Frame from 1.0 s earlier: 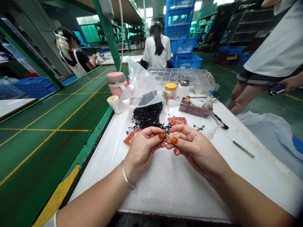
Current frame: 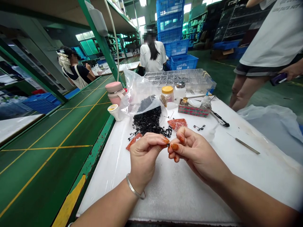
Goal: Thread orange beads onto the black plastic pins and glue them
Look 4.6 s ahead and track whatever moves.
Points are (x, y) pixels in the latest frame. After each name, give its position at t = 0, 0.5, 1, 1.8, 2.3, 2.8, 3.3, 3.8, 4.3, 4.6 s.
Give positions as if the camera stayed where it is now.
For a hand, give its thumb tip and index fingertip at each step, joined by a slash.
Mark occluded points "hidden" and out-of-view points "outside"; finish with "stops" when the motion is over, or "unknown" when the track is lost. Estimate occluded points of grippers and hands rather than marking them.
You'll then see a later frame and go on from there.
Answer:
left hand: (165, 142)/(168, 145) (166, 143)/(168, 146) (167, 144)/(169, 146) (168, 142)/(166, 142) (169, 139)/(168, 138) (170, 140)/(170, 140) (168, 139)/(167, 138) (171, 142)/(169, 141) stops
right hand: (171, 143)/(183, 142) (171, 143)/(183, 144) (171, 144)/(183, 145) (170, 144)/(174, 142) (175, 140)/(172, 138) (175, 140)/(171, 139) (170, 142)/(167, 137) (170, 142)/(169, 138) (171, 140)/(170, 138) (172, 141)/(170, 135)

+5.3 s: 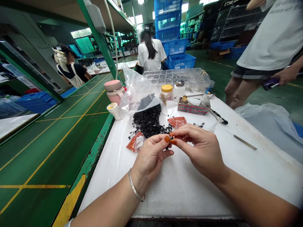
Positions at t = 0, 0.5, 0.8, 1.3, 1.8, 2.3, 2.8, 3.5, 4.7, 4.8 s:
black plastic pin: (170, 139) (171, 141) (172, 139) (171, 141) (171, 141) (171, 139) (164, 137) (165, 138) stops
thin metal glue applicator rod: (195, 96) (195, 96) (195, 96) (195, 96) (195, 96) (195, 96) (195, 96) (233, 92) (213, 113) (239, 99)
left hand: (172, 138)/(173, 138) (173, 139)/(172, 138) (173, 139)/(172, 139) (173, 139)/(172, 140) (172, 139)/(173, 140) (172, 138)/(171, 139) (167, 134)/(163, 135) (167, 134)/(166, 136) stops
right hand: (172, 138)/(170, 137) (174, 138)/(173, 135) (177, 138)/(173, 138) (178, 138)/(175, 138) (177, 139)/(176, 139) (188, 134)/(185, 136) (231, 92)/(231, 87) (255, 81)/(255, 82) (237, 103)/(236, 100) (260, 91)/(262, 86)

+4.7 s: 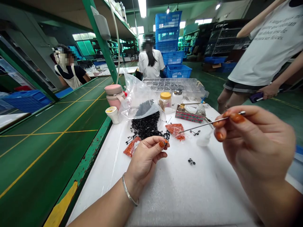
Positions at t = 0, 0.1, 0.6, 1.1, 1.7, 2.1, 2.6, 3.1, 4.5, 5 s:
black plastic pin: (166, 145) (167, 144) (162, 141) (164, 139) (172, 143) (173, 146) (173, 148) (169, 145) (174, 153) (174, 153)
thin metal glue applicator rod: (211, 123) (234, 111) (216, 98) (195, 103) (193, 104) stops
left hand: (167, 141)/(167, 143) (167, 141)/(167, 143) (164, 138)/(162, 140) (165, 139)/(162, 138) (171, 145)/(169, 135) (172, 146)/(170, 136) (174, 148)/(172, 144) (170, 143)/(169, 144) (172, 147)/(173, 150) (172, 149)/(173, 150)
right hand: (232, 115)/(231, 112) (252, 105)/(253, 102) (227, 90)/(223, 92) (212, 102)/(209, 101) (175, 144)/(171, 141) (175, 147)/(172, 146) (174, 148)/(174, 147) (166, 149)/(165, 146) (171, 151)/(170, 154) (171, 150)/(171, 154)

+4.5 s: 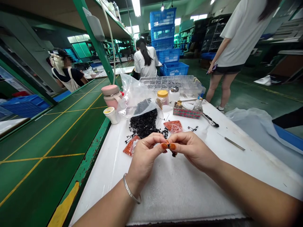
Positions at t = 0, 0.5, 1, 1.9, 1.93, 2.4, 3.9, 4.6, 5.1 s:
black plastic pin: (170, 148) (170, 149) (173, 145) (173, 148) (173, 149) (171, 147) (166, 138) (170, 136) (169, 137)
left hand: (168, 143)/(169, 146) (169, 145)/(169, 146) (168, 142)/(167, 139) (171, 146)/(173, 139) (171, 147)/(173, 140) (166, 143)/(165, 141) (163, 138)/(159, 136) (165, 140)/(163, 136) (164, 140)/(165, 137)
right hand: (168, 147)/(167, 149) (167, 146)/(167, 150) (170, 140)/(171, 145) (171, 145)/(171, 149) (170, 145)/(171, 150) (170, 146)/(169, 151) (173, 142)/(172, 138) (174, 139)/(174, 135) (173, 140)/(173, 135)

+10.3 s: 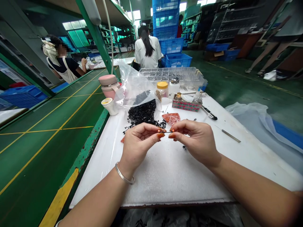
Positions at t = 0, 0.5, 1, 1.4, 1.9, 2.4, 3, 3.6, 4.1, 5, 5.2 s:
black plastic pin: (167, 132) (166, 130) (173, 136) (180, 159) (179, 166) (178, 167) (177, 169) stops
left hand: (164, 134)/(161, 131) (162, 133)/(159, 130) (170, 140)/(167, 136) (176, 157)/(178, 157) (170, 165)/(174, 165) (169, 167)/(174, 165) (168, 168)/(173, 163) (168, 168)/(172, 166) (171, 171)/(172, 168) (165, 173)/(170, 167) (165, 172)/(170, 167)
right hand: (168, 134)/(171, 133) (166, 134)/(169, 132) (302, 89)/(279, 99) (261, 123)/(258, 128) (190, 168)/(185, 161) (186, 169)/(183, 167) (183, 173)/(181, 173) (185, 171)/(181, 172) (185, 172)/(187, 176) (208, 162)/(205, 162) (227, 136)/(222, 136)

